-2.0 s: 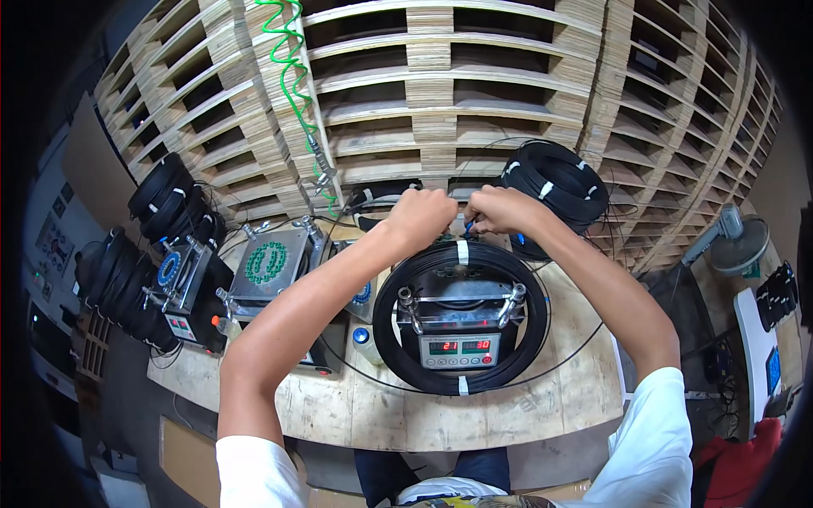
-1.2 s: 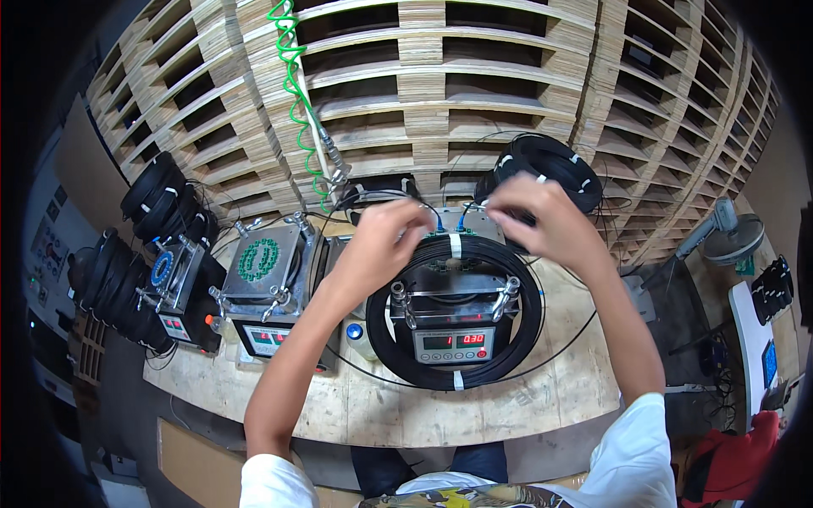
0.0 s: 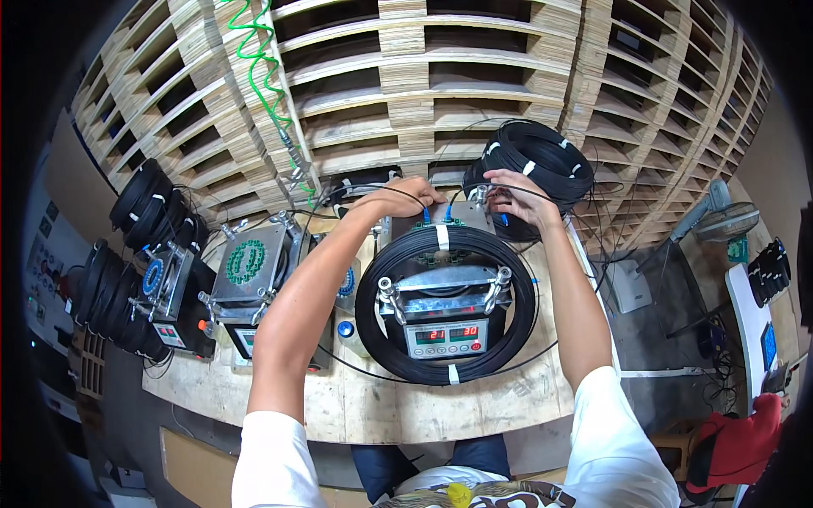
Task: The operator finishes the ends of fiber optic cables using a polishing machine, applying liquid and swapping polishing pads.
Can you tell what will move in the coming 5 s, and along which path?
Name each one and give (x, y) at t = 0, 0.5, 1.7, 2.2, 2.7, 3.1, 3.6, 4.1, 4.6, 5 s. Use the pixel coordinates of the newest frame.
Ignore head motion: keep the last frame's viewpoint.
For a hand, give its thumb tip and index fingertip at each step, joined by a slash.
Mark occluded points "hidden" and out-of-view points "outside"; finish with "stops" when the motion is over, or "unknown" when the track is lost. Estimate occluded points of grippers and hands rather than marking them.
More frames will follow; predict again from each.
metal clamp post with lever: (382, 227) (382, 227) (392, 198) stops
left hand: (431, 199)/(442, 200) (436, 198)/(451, 199) (383, 184)/(384, 191) (385, 183)/(390, 192) (397, 234)/(367, 204) (389, 295)/(368, 251) (376, 312)/(364, 298) (383, 306)/(371, 292) (379, 298)/(369, 300) (378, 298)/(369, 300)
right hand: (495, 177)/(488, 179) (488, 174)/(484, 180) (473, 205)/(497, 165) (473, 206)/(499, 170) (476, 203)/(498, 171) (520, 227)/(522, 210) (516, 288)/(526, 268) (514, 296)/(527, 272) (496, 303)/(505, 289) (522, 282)/(527, 279)

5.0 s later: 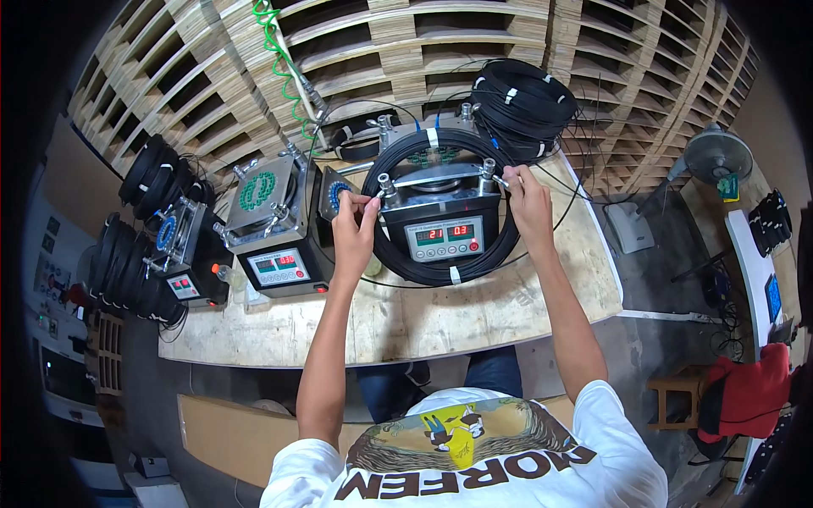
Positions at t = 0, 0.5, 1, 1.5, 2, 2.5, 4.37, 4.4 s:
left hand: (376, 201)/(368, 205) (375, 201)/(369, 206) (376, 202)/(369, 207) (376, 195)/(369, 200) (376, 196)/(370, 198) (339, 206)/(355, 186) (355, 167)/(357, 179) (355, 155)/(359, 167)
right hand: (506, 180)/(511, 179) (502, 178)/(514, 174) (500, 190)/(513, 182) (468, 244)/(475, 224) (469, 244)/(478, 226) (526, 175)/(518, 163) (514, 154)/(512, 158) (512, 144)/(509, 148)

